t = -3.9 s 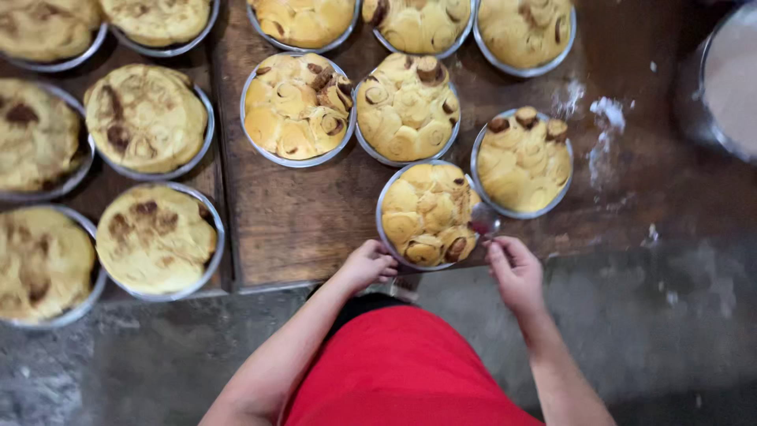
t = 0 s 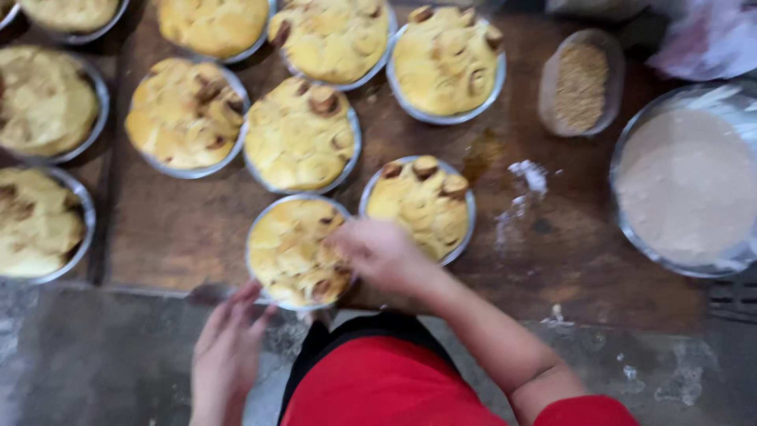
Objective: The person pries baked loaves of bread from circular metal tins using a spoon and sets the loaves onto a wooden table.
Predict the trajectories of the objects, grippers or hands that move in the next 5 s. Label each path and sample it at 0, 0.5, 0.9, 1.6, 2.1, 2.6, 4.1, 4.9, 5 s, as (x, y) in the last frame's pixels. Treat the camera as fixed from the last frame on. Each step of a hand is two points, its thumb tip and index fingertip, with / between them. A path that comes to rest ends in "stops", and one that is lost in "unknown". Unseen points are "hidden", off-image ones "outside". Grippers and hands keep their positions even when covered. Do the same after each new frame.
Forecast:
metal spoon: (216, 293) (213, 287) (429, 227) (394, 234) (368, 240) (187, 312) (222, 322) (224, 304) (221, 316)
baked swirl loaf: (300, 252) (300, 252) (300, 252) (274, 277) (250, 284) (236, 289) (242, 285) (236, 270) (234, 267)
round metal tin: (300, 254) (300, 254) (300, 254) (271, 283) (234, 294) (214, 300) (218, 295) (208, 281) (206, 276)
plastic tub of crumbled topping: (581, 83) (581, 83) (581, 83) (544, 124) (412, 206) stops
left hand: (232, 315)/(241, 299) (220, 312)/(239, 292) (257, 315)/(264, 301) (222, 317)/(230, 316) (201, 305)/(210, 300) (190, 312)/(189, 312) (205, 311)/(197, 292) (208, 312)/(193, 307) (208, 307)/(193, 304)
right hand: (349, 249)/(344, 238) (239, 331)/(234, 317) (418, 250)/(416, 243) (523, 162)/(527, 161) (389, 255)/(386, 252) (223, 329)/(209, 307) (252, 337)/(234, 320) (249, 328)/(235, 311) (247, 338)/(231, 319)

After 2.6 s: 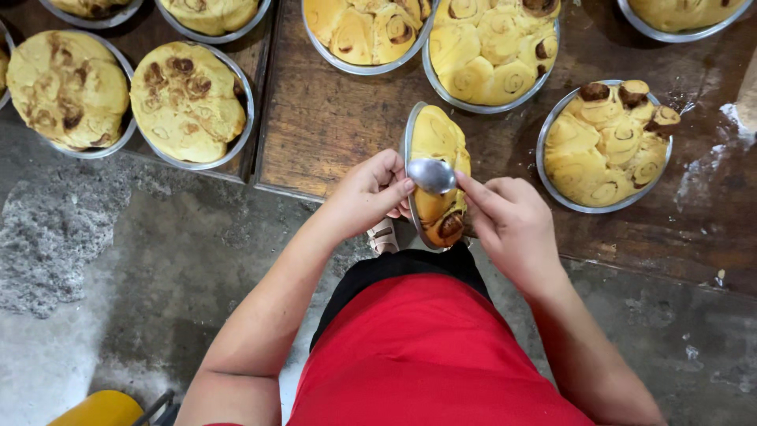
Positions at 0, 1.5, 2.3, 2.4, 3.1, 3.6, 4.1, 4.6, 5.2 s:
metal spoon: (435, 176) (458, 196) (476, 175) (473, 186) (467, 173) (461, 185) (462, 190) (470, 194) (461, 196)
baked swirl loaf: (442, 172) (456, 167) (471, 146) (467, 142) (464, 145) (462, 152) (465, 148) (461, 157) (461, 158)
round metal tin: (426, 178) (439, 171) (450, 149) (446, 145) (444, 144) (440, 156) (444, 151) (442, 157) (441, 158)
left hand: (414, 183)/(406, 184) (438, 182)/(430, 161) (466, 178)/(448, 171) (463, 175)/(443, 168) (461, 177)/(439, 158) (460, 153)/(436, 150) (465, 151)/(449, 150) (462, 161)/(438, 163) (463, 169)/(437, 166)
right hand: (472, 201)/(465, 174) (486, 218)/(478, 195) (496, 206)/(492, 183) (494, 215)/(490, 190) (492, 200)/(486, 177) (485, 212)/(478, 189) (487, 214)/(483, 191) (493, 219)/(489, 196) (484, 218)/(477, 195)

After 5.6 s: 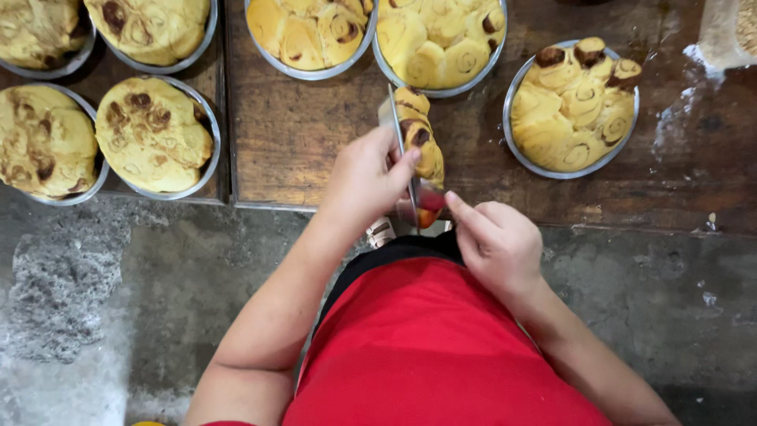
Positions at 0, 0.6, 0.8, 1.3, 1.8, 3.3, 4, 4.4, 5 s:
metal spoon: (431, 198) (422, 198) (422, 179) (403, 183) (405, 169) (402, 172) (400, 170) (401, 181) (415, 141)
baked swirl loaf: (419, 151) (410, 146) (405, 128) (395, 132) (399, 129) (399, 151) (397, 135) (394, 133) (403, 122)
round metal tin: (400, 156) (390, 152) (385, 134) (381, 140) (383, 134) (382, 159) (380, 144) (379, 143) (367, 154)
left hand: (419, 155)/(396, 162) (406, 150)/(387, 161) (407, 154)/(387, 158) (371, 158)/(361, 165) (384, 163)/(365, 153) (385, 149)/(372, 159) (374, 139)/(356, 138) (379, 157)/(363, 161) (348, 168)/(336, 175)
right hand: (460, 217)/(448, 194) (450, 213)/(436, 192) (447, 198)/(430, 178) (436, 200)/(416, 181) (438, 187)/(420, 169) (435, 195)/(417, 171) (437, 185)/(416, 165) (435, 194)/(414, 173) (402, 187)/(438, 108)

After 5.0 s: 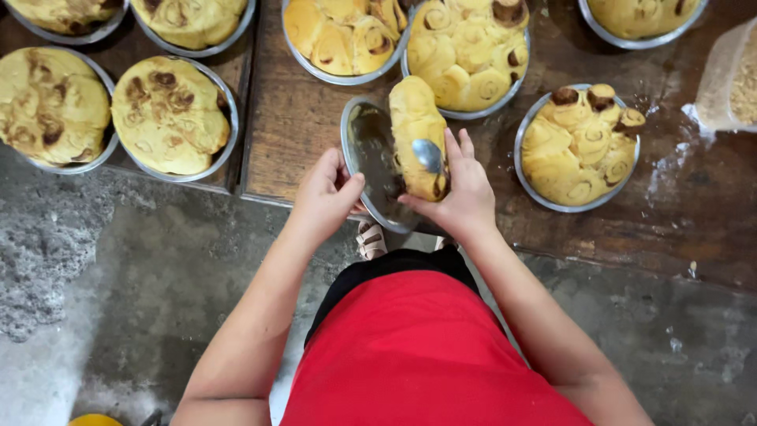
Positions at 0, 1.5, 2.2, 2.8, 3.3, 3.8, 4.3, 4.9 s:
metal spoon: (428, 157) (384, 217) (386, 228) (386, 223) (429, 127) (406, 130) (381, 132) hidden
baked swirl loaf: (419, 137) (364, 179) (369, 179) (366, 173) (362, 172) (347, 147) (344, 166) (195, 112)
round metal tin: (380, 163) (347, 187) (354, 182) (347, 180) (348, 171) (349, 181) (348, 173) (215, 112)
left hand: (360, 174)/(347, 179) (342, 226)/(345, 211) (345, 221)/(346, 207) (337, 217)/(339, 203) (331, 217)/(322, 207) (332, 211)/(326, 204) (329, 212)/(327, 202) (213, 196)/(200, 186)
right hand: (409, 200)/(454, 129) (403, 214)/(409, 209) (417, 230)/(412, 223) (415, 219)/(402, 210) (420, 169)/(434, 144) (372, 170)/(383, 121) (402, 132)/(384, 106) outside

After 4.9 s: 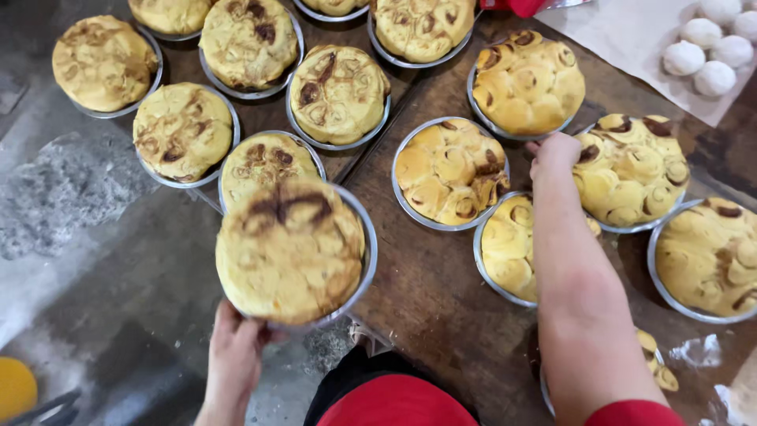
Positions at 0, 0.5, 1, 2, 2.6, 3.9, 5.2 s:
metal spoon: hidden hidden outside (380, 371) (402, 379) (385, 363) (364, 373)
baked swirl loaf: (291, 252) (460, 89) (490, 80) hidden hidden hidden hidden
round metal tin: (305, 257) (461, 102) (493, 88) hidden hidden hidden hidden
baked swirl loaf: (529, 83) (627, 118) (644, 291) (350, 367) (386, 368) (375, 363) (358, 357)
round metal tin: (524, 91) (631, 129) (633, 293) (330, 373) (364, 379) (355, 372) (336, 370)
left hand: (261, 310)/(255, 292) (417, 121)/(413, 118) (445, 149)/(440, 137) (359, 343)/(349, 346) (385, 329)/(370, 333) (378, 351)/(359, 340) (358, 323)/(341, 326)
right hand: (551, 129)/(542, 120) (662, 164)/(667, 161) (690, 377)/(696, 374) (398, 393)/(401, 387) (425, 400)/(429, 396) (400, 379)/(409, 382) (384, 388)/(391, 390)

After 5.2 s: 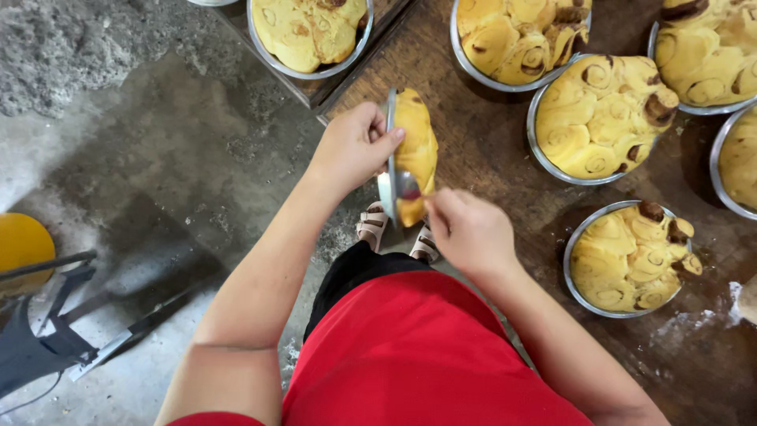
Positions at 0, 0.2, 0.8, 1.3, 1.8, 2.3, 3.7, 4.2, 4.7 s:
metal spoon: (409, 187) (417, 169) (417, 186) (418, 186) (408, 191) (411, 183) (405, 190) (404, 177) (403, 181)
baked swirl loaf: (414, 154) (420, 144) (416, 154) (416, 153) (414, 153) (416, 168) (408, 153) (407, 127) (407, 131)
round metal tin: (392, 159) (395, 148) (396, 159) (394, 158) (389, 158) (394, 172) (386, 159) (390, 132) (389, 137)
left hand: (405, 138)/(384, 141) (411, 165)/(391, 157) (407, 133)/(387, 142) (405, 159)/(387, 170) (400, 133)/(382, 142) (400, 155)/(385, 165) (393, 155)/(377, 162) (387, 155)/(371, 154) (383, 161)/(371, 158)
right hand: (430, 204)/(437, 207) (434, 187)/(446, 192) (435, 200)/(448, 207) (436, 201)/(451, 207) (426, 203)/(439, 209) (430, 199)/(442, 204) (423, 200)/(438, 206) (422, 192)/(432, 197) (424, 195)/(435, 198)

